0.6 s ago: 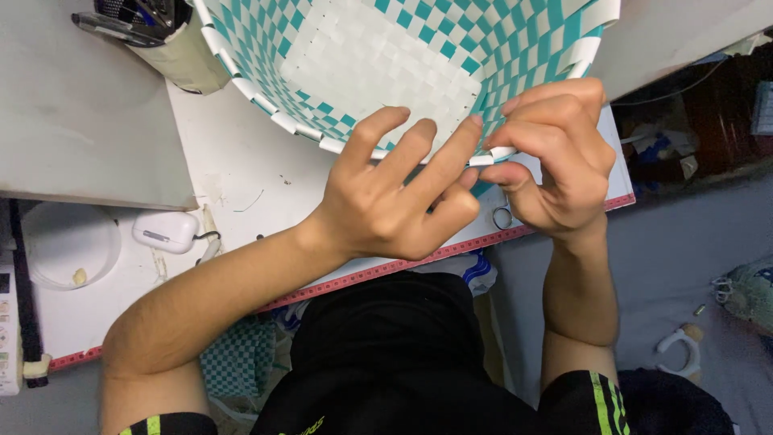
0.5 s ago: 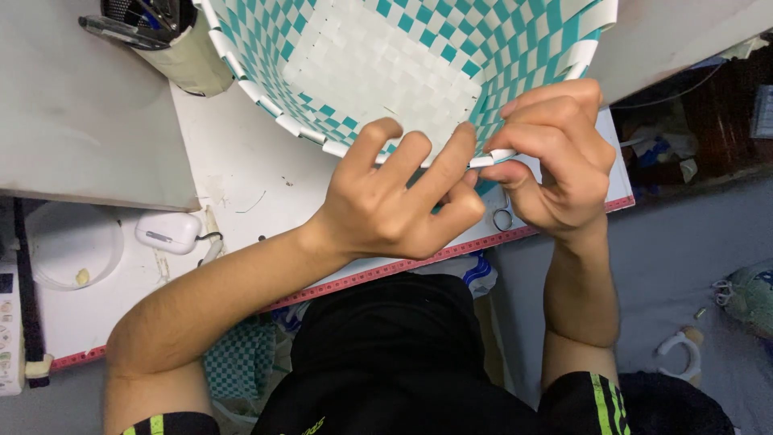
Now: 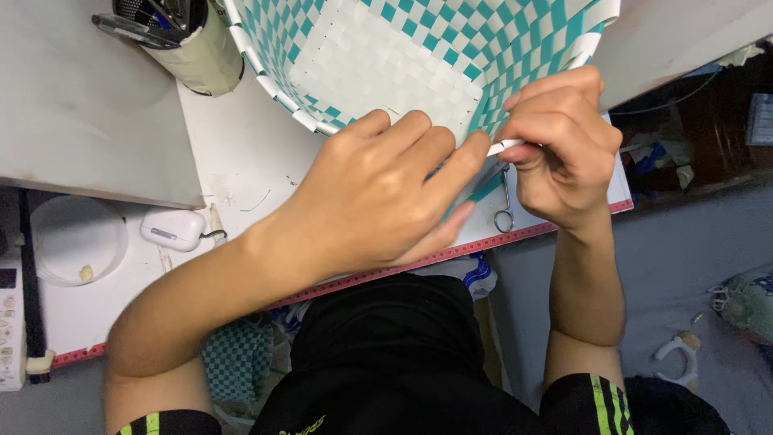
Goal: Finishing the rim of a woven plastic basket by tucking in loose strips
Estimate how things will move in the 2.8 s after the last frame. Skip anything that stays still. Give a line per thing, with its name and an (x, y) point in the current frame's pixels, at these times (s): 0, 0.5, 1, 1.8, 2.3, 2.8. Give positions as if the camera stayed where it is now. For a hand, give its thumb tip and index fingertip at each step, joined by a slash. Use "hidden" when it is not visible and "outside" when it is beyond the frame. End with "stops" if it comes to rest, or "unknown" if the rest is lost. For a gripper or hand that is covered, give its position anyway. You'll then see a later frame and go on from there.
teal and white woven plastic basket: (403, 73) (400, 75) (398, 77) (400, 73) (409, 70) (417, 42)
left hand: (466, 199)/(474, 138) (430, 136)/(437, 172) (467, 174)/(439, 172) (441, 150)/(471, 133) (451, 124)/(466, 162) (466, 111)/(422, 106)
right hand: (515, 150)/(501, 135) (509, 146)/(491, 134) (498, 130)/(493, 147) (500, 119)/(492, 137) (519, 106)/(499, 111) (497, 93)/(506, 92)

